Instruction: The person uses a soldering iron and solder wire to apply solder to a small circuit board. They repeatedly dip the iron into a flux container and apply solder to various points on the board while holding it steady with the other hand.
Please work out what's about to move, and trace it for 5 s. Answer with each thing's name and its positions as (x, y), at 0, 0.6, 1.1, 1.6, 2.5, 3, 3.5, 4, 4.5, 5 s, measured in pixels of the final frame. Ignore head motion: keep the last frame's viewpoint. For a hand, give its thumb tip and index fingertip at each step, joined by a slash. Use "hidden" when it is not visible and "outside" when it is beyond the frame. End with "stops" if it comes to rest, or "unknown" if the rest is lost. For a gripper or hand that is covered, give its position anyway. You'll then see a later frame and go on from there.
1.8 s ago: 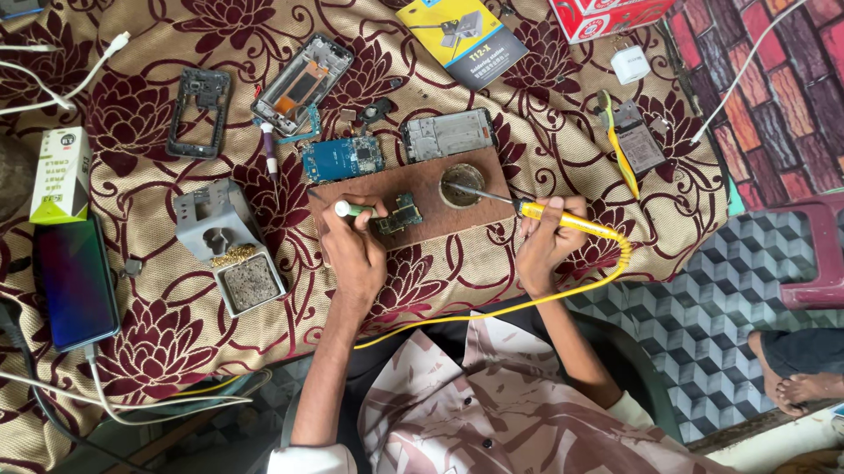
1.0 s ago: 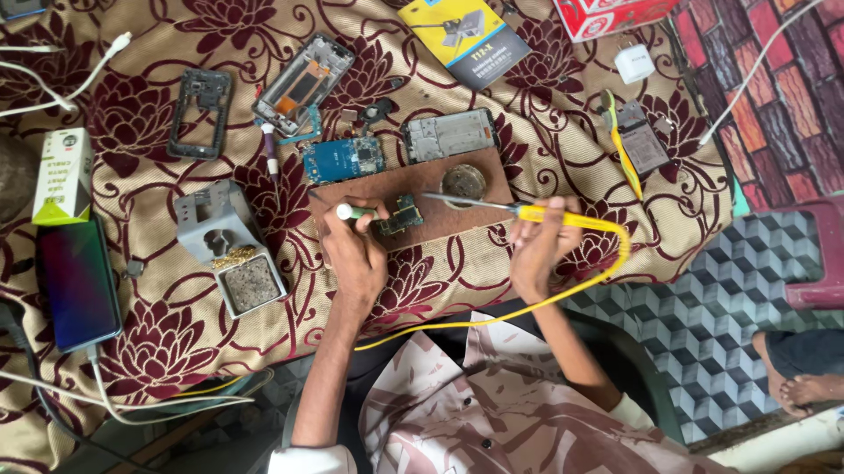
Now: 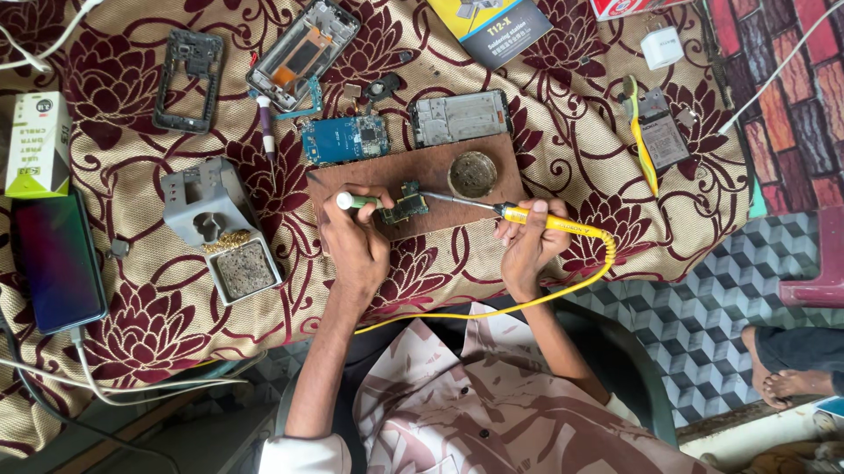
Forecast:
yellow soldering iron: (514, 215) (510, 219) (497, 195) (485, 204) (548, 216) (613, 215) (583, 245) (578, 230) (538, 230) (520, 217)
right hand: (538, 205)/(526, 210) (529, 209)/(522, 220) (491, 180)/(501, 197) (474, 191)/(489, 203) (574, 232)/(566, 209) (654, 237)/(629, 214) (610, 249)/(605, 241) (614, 254)/(597, 233) (567, 234)/(557, 224) (549, 216)/(537, 214)

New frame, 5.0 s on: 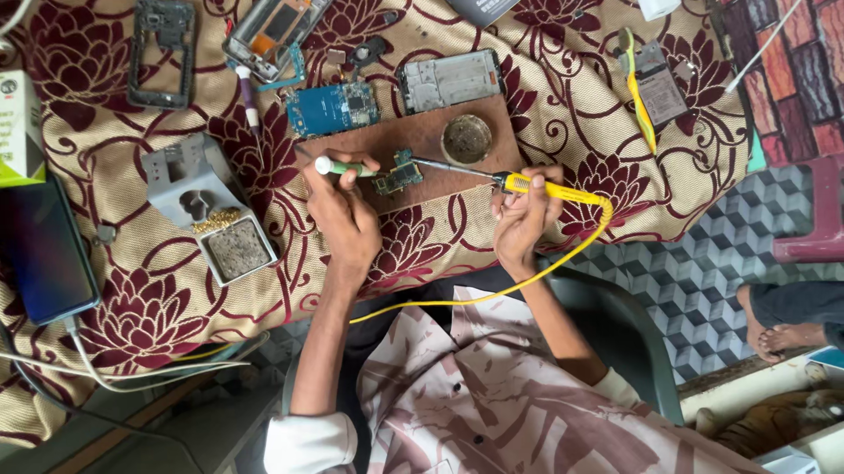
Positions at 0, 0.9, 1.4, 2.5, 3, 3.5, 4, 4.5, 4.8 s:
yellow soldering iron: (516, 182) (515, 187) (509, 186) (505, 185) (553, 196) (544, 165) (545, 152) (557, 157) (531, 191)
green screwdriver with white cap: (339, 167) (339, 171) (338, 172) (337, 174) (337, 174) (341, 166) (343, 161) (332, 164) (316, 163)
left hand: (340, 181)/(346, 160) (342, 184)/(345, 165) (340, 174)/(345, 166) (339, 174)/(344, 173) (337, 177)/(342, 173) (342, 169)/(347, 158) (342, 167)/(349, 152) (329, 164)/(336, 155) (315, 164)/(322, 155)
right hand: (545, 178)/(533, 178) (539, 183)/(531, 185) (534, 180)/(524, 182) (528, 179)/(520, 182) (576, 196)/(562, 196) (562, 160)/(558, 166) (544, 143)/(546, 149) (579, 155)/(573, 159) (558, 191)/(547, 190)

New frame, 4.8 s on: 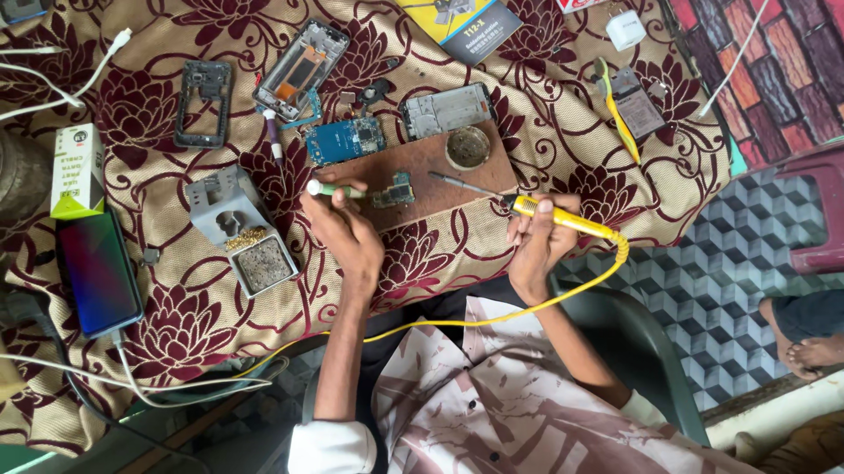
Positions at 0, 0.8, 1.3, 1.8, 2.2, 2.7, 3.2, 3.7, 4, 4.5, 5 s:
yellow soldering iron: (525, 204) (512, 182) (504, 195) (502, 196) (502, 196) (506, 199) (507, 203) stops
green screwdriver with white cap: (331, 190) (339, 192) (330, 197) (335, 194) (332, 193) (347, 197) (343, 199) (342, 200) (346, 199) stops
left hand: (331, 190)/(336, 183) (340, 192)/(339, 184) (338, 198)/(335, 188) (337, 197)/(335, 188) (336, 194)/(336, 187) (352, 198)/(351, 190) (349, 198)/(348, 192) (347, 201)/(345, 190) (349, 199)/(350, 190) stops
right hand: (549, 203)/(540, 203) (535, 175)/(519, 175) (523, 186)/(511, 188) (521, 188)/(509, 189) (522, 186)/(510, 187) (527, 188)/(514, 189) (527, 192)/(515, 196) stops

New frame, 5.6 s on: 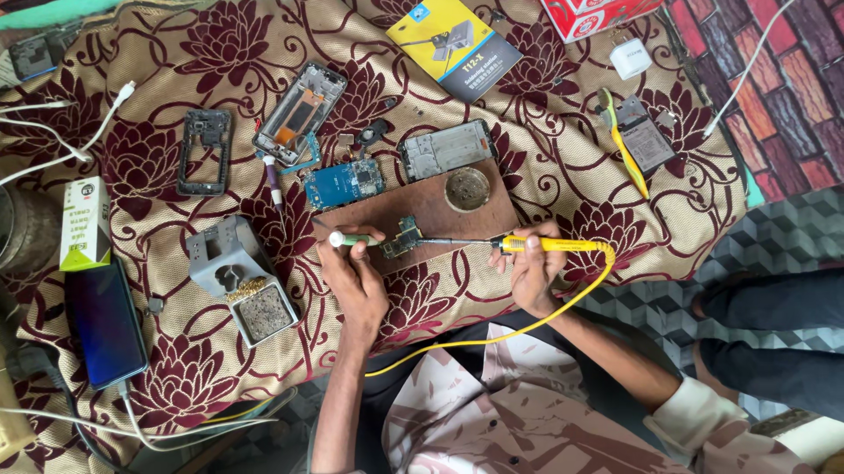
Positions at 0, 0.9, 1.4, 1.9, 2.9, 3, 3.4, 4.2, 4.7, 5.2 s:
yellow soldering iron: (513, 244) (508, 254) (493, 255) (527, 232) (518, 242) (512, 240) (491, 240) (485, 230) (533, 224) (559, 210)
right hand: (533, 237)/(521, 235) (522, 250)/(519, 248) (492, 250)/(506, 255) (549, 226)/(540, 225) (533, 231)/(528, 234) (526, 230)/(525, 234) (479, 230)/(500, 243) (459, 218)/(484, 230) (530, 217)/(538, 218) (576, 209)/(579, 210)

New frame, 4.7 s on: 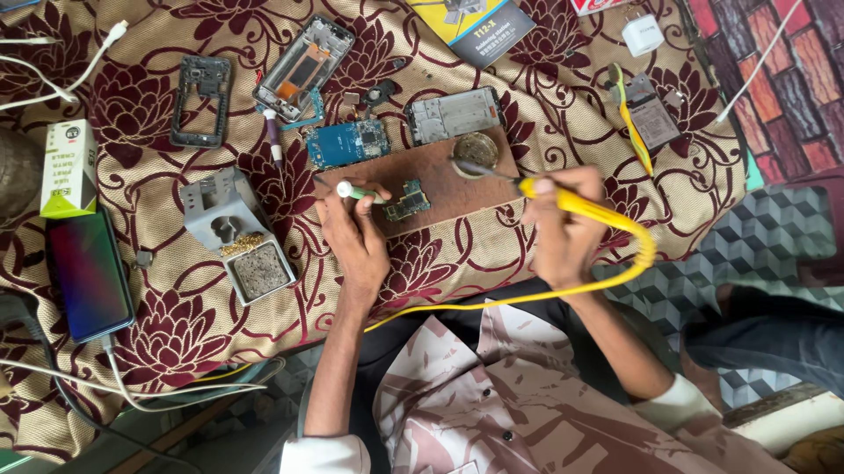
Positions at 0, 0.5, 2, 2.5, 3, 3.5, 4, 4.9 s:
yellow soldering iron: (541, 192) (564, 183) (549, 192) (549, 190) (546, 190) (588, 176) (593, 224) (574, 315)
green screwdriver with white cap: (357, 192) (354, 196) (352, 196) (352, 196) (354, 195) (356, 195) (338, 203) (342, 205)
left hand: (360, 193)/(365, 186) (357, 198)/(364, 188) (356, 195)/(363, 191) (357, 196)/(362, 192) (356, 196)/(365, 193) (353, 199)/(361, 192) (344, 204)/(340, 196) (347, 204)/(347, 196)
right hand: (538, 184)/(546, 186) (581, 182)/(584, 184) (570, 181)/(565, 189) (566, 183)/(564, 193) (554, 188)/(559, 191) (627, 169)/(599, 197) (625, 206)/(591, 223) (606, 275)/(574, 298)

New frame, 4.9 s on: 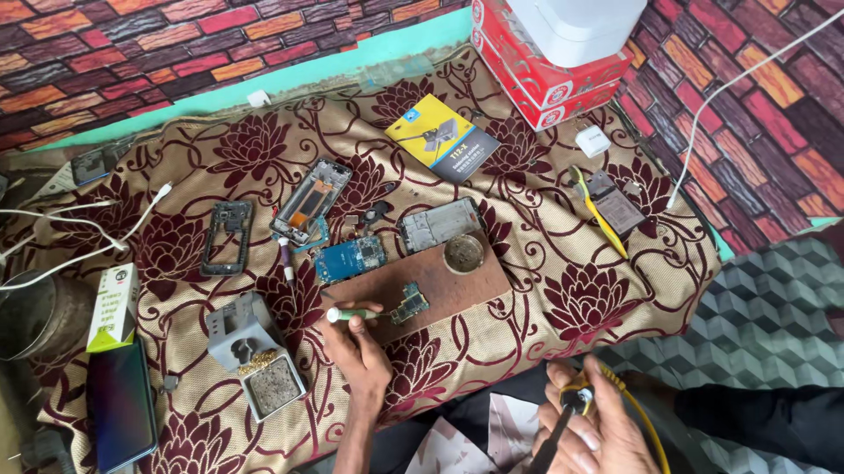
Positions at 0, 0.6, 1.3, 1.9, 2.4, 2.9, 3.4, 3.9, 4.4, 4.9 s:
yellow soldering iron: (572, 406) (572, 412) (530, 309) (526, 299) (523, 302) (520, 305) (516, 314) (487, 297) (487, 289) (488, 286)
green screwdriver with white cap: (348, 315) (349, 312) (357, 310) (363, 310) stops
left hand: (352, 314)/(353, 306) (352, 314)/(354, 306) (359, 309)/(360, 302) (366, 314)/(368, 300) (370, 313)/(372, 300) (370, 308)/(370, 300) stops
right hand: (595, 361)/(569, 388) (589, 363)/(567, 390) (542, 314)/(535, 302) (543, 287)/(536, 297) (539, 291)/(530, 299) (533, 294)/(527, 302) (521, 303)/(521, 310) (467, 287)/(489, 301) (470, 277)/(494, 294) (466, 278)/(483, 290)

